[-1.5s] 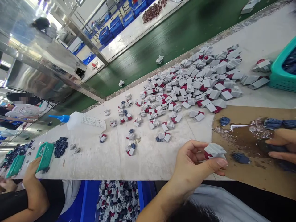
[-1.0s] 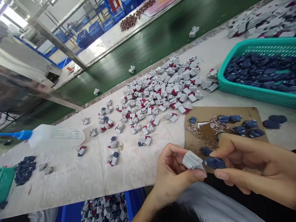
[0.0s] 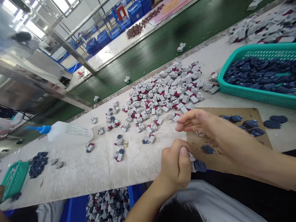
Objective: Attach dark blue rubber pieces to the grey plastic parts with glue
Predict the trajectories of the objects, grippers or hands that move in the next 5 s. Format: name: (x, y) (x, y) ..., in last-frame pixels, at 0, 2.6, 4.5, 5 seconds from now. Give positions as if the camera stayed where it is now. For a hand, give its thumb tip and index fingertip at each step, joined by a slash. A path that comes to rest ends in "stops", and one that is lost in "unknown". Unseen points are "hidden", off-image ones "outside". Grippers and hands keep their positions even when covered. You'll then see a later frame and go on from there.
grey plastic part with red insert: (191, 162) hidden (134, 143) (134, 143)
dark blue rubber piece: (200, 166) hidden (135, 137) (135, 137)
grey plastic part with red insert: hidden (159, 132) (167, 140) (163, 139)
left hand: (185, 148)/(194, 156) (162, 132)/(159, 121) (157, 133)/(168, 140) (155, 135)/(171, 148)
right hand: (188, 122)/(179, 133) (276, 56)/(270, 71) unknown

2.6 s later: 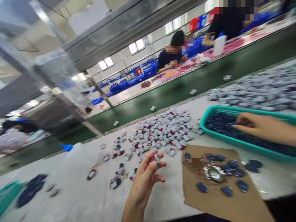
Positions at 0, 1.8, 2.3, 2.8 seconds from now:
grey plastic part with red insert: (156, 160) (162, 170) (159, 168) (163, 174)
left hand: (158, 160)/(157, 152) (154, 161)/(164, 171) (153, 163)/(166, 181) (154, 167)/(167, 180)

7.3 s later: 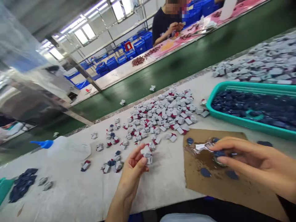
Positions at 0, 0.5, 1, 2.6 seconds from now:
grey plastic part with red insert: (147, 154) (187, 172) (182, 174) (188, 181)
dark blue rubber piece: (220, 153) (226, 157) (221, 158) (198, 179)
left hand: (148, 157)/(145, 146) (193, 175)/(189, 166) (195, 182)/(186, 173) (197, 187)/(194, 179)
right hand: (217, 161)/(211, 151) (231, 163)/(220, 154) (229, 164)/(219, 158) (199, 177)/(194, 178)

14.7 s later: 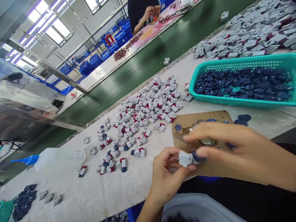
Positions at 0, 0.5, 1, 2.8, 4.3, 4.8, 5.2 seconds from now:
grey plastic part with red insert: (186, 159) (192, 160) (181, 159) hidden (130, 175) stops
dark blue rubber piece: (198, 157) (200, 156) (191, 158) hidden (127, 182) stops
grey plastic part with red insert: hidden hidden hidden hidden hidden (119, 96) (112, 108)
left hand: (197, 165)/(186, 155) (200, 162)/(193, 157) (187, 160)/(188, 157) (124, 156)/(121, 144) (129, 162)/(119, 150) (119, 92)/(116, 91) (113, 99)/(113, 106)
right hand: (192, 143)/(184, 142) (165, 113)/(164, 133) unknown

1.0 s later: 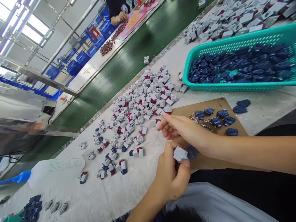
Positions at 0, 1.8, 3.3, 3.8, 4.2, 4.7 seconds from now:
grey plastic part with red insert: (181, 155) hidden (131, 177) (131, 177) (131, 177) hidden
dark blue rubber piece: (191, 153) hidden (128, 185) (128, 185) (128, 185) hidden
grey plastic part with red insert: hidden hidden hidden (110, 95) (102, 111) (140, 153)
dark blue rubber piece: hidden hidden hidden hidden (225, 134) (205, 126)
left hand: (187, 158)/(187, 154) (123, 158)/(118, 147) (127, 166)/(115, 155) (109, 92)/(106, 90) (101, 101)/(104, 108) (144, 153)/(139, 147)

